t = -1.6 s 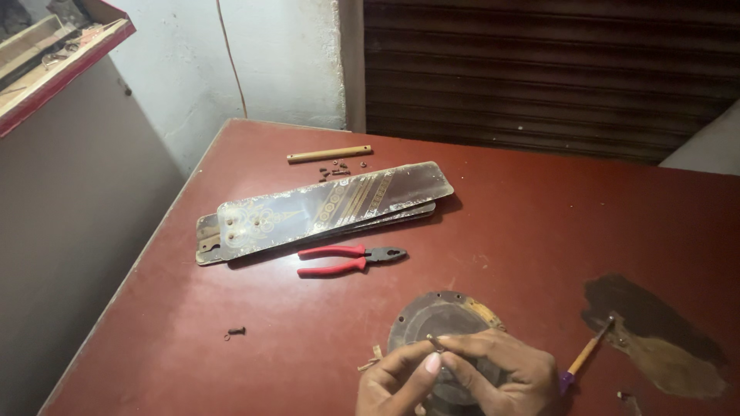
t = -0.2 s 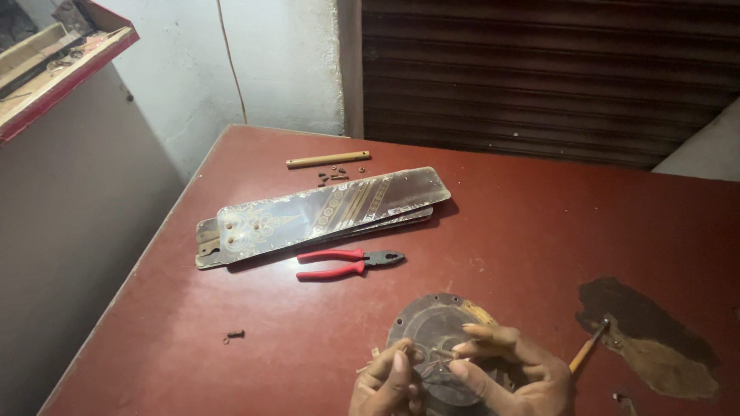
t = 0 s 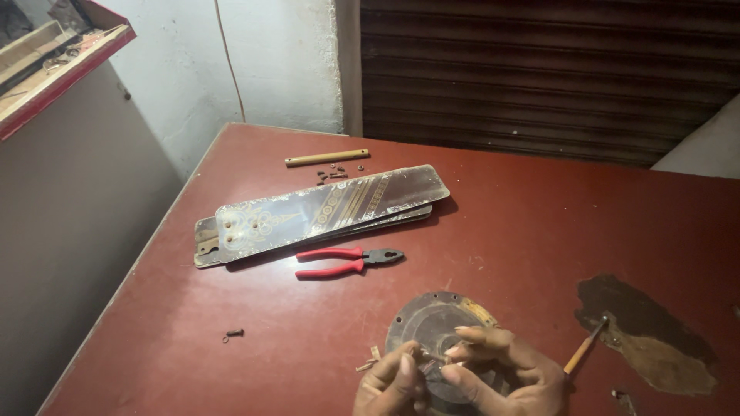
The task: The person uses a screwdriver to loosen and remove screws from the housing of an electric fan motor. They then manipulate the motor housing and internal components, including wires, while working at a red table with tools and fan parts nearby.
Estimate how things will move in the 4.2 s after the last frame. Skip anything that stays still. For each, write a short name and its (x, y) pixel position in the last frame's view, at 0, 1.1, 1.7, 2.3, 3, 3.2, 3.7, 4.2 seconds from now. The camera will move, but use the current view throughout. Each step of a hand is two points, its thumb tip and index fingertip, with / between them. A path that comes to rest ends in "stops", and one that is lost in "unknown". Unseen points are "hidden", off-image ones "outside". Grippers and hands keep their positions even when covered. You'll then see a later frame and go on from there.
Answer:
small screw with washer: (434, 356) (440, 357) (437, 296) (404, 296) (394, 298) stops
left hand: (407, 362)/(417, 349) (433, 370)/(445, 362) (350, 279)/(357, 264) (379, 321)/(378, 308) (383, 330)/(398, 329) (384, 330)/(399, 328) (389, 328)/(402, 330) (393, 325)/(405, 333)
right hand: (454, 372)/(462, 336) (446, 372)/(446, 354) (441, 308)/(446, 296) (412, 305)/(407, 292) (401, 300)/(398, 293) (401, 304)/(395, 299) (404, 308)/(392, 299) (400, 304)/(390, 293)

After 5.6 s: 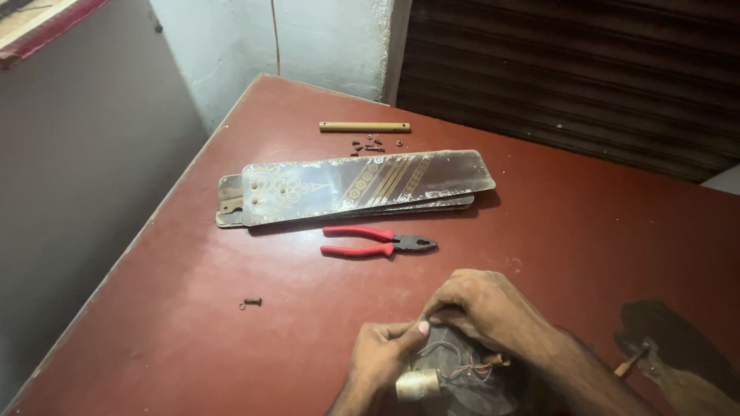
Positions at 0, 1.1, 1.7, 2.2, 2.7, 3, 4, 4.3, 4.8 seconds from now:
round grey fan motor: (468, 372) (466, 370) (467, 370) (470, 369) (469, 368) (467, 368) (481, 358) (481, 360) (480, 365)
purple-handled screwdriver: (623, 369) (623, 369) (623, 369) (623, 369) (623, 369) (623, 369) (623, 369) (588, 405) (589, 384)
left hand: (425, 326)/(430, 337) (424, 326)/(432, 334) (423, 326)/(430, 332) (424, 329)/(434, 337) (425, 326)/(431, 337) (423, 327)/(432, 333) (423, 334)/(425, 353) (421, 344)/(427, 350) (420, 341)/(425, 348)
right hand: (436, 323)/(428, 309) (431, 318)/(427, 313) (430, 318)/(433, 314) (432, 322)/(444, 313) (444, 315)/(435, 304) (437, 322)/(436, 318) (506, 300)/(505, 292) outside/(569, 400) (595, 396)/(592, 388)

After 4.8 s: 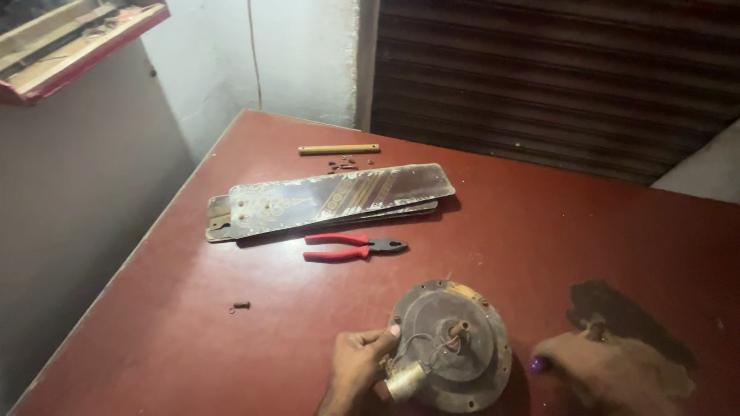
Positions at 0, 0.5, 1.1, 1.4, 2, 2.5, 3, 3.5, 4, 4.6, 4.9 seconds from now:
purple-handled screwdriver: (549, 359) (513, 284) (426, 296) (431, 292) (420, 294) (419, 299) (421, 297) (419, 296) (421, 296) (414, 289) (418, 289)
right hand: (553, 368)/(551, 361) (544, 267)/(567, 244) (446, 278)/(472, 253) (452, 277)/(474, 251) (439, 283)/(456, 256) (438, 283)/(463, 258) (441, 278)/(465, 256) (442, 275)/(466, 251) (442, 276)/(464, 253) (456, 264)/(461, 237) (460, 274)/(466, 245)

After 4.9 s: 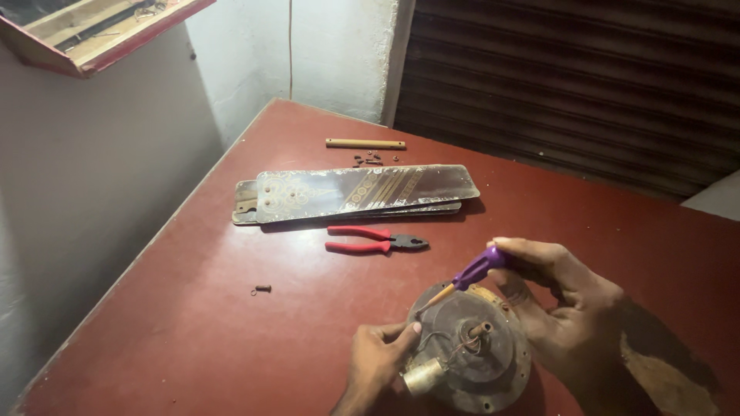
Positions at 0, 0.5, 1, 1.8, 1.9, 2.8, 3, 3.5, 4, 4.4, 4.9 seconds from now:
purple-handled screwdriver: (461, 281) (460, 284) (466, 275) (459, 264) (460, 265) (462, 266) (457, 267) (453, 271) (455, 267) (455, 266) (461, 266)
right hand: (494, 272)/(502, 243) (471, 277)/(488, 256) (503, 256)/(491, 241) (470, 240)/(472, 226) (479, 240)/(475, 224) (470, 251)/(479, 234) (479, 252)/(471, 239) (461, 263)/(469, 245) (459, 255)/(462, 231) (464, 254)/(463, 225) (465, 250)/(476, 235)

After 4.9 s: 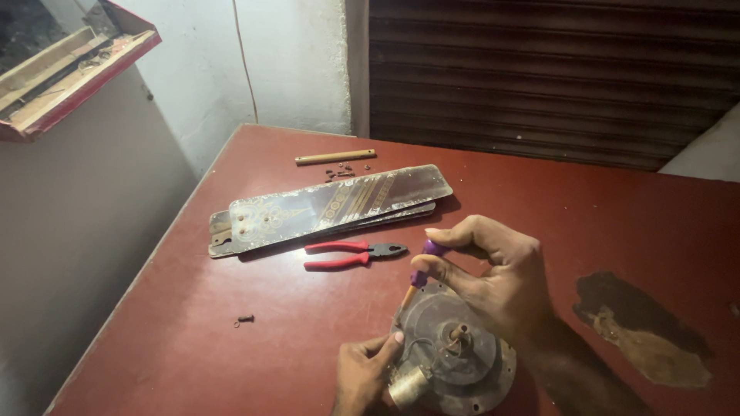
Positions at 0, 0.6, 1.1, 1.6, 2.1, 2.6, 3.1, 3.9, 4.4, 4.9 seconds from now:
purple-handled screwdriver: (419, 278) (406, 279) (412, 279) (414, 282) (415, 283) (413, 277) (418, 280) (486, 246) (526, 300) (525, 318)
left hand: (398, 339)/(401, 342) (398, 339)/(402, 338) (398, 339)/(401, 339) (399, 338)/(400, 338) (399, 339)/(399, 337) (396, 338)/(399, 335) (396, 337)/(398, 331) (395, 333)/(398, 331) (395, 333)/(398, 331) (397, 326)/(401, 326)
right hand: (419, 262)/(430, 245) (414, 269)/(404, 233) (409, 263)/(417, 235) (418, 258)/(411, 246) (411, 271)/(419, 247) (425, 274)/(413, 234) (424, 273)/(415, 246) (519, 215)/(504, 185) (499, 305)/(501, 290) (495, 322)/(501, 319)

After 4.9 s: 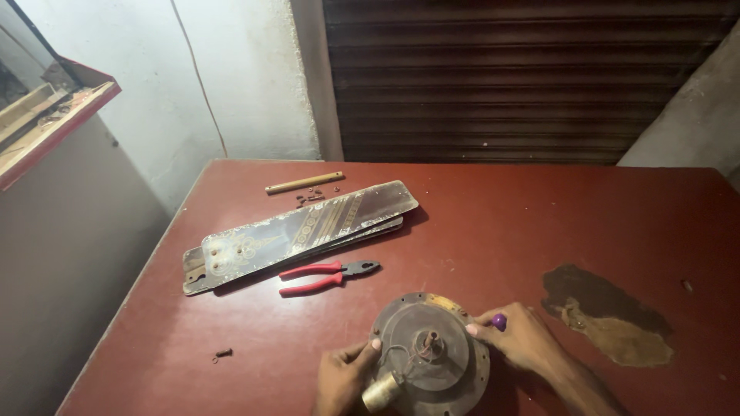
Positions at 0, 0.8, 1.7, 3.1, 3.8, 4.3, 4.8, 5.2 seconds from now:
purple-handled screwdriver: (498, 322) (506, 312) (498, 312) (516, 342) (506, 356) (491, 343) (484, 339) (486, 339)
left hand: (376, 344)/(382, 344) (350, 363)/(346, 362) (390, 390)/(377, 367) (401, 391)/(402, 377) (376, 387)/(383, 376) (366, 374)/(374, 375) (363, 376)/(377, 380) (363, 377)/(376, 381)
right hand: (470, 330)/(477, 326) (479, 310)/(480, 298) (473, 321)/(473, 315) (490, 344)/(488, 348) (479, 362)/(496, 380) (467, 341)/(460, 349) (459, 337)/(464, 362) (459, 337)/(455, 356)

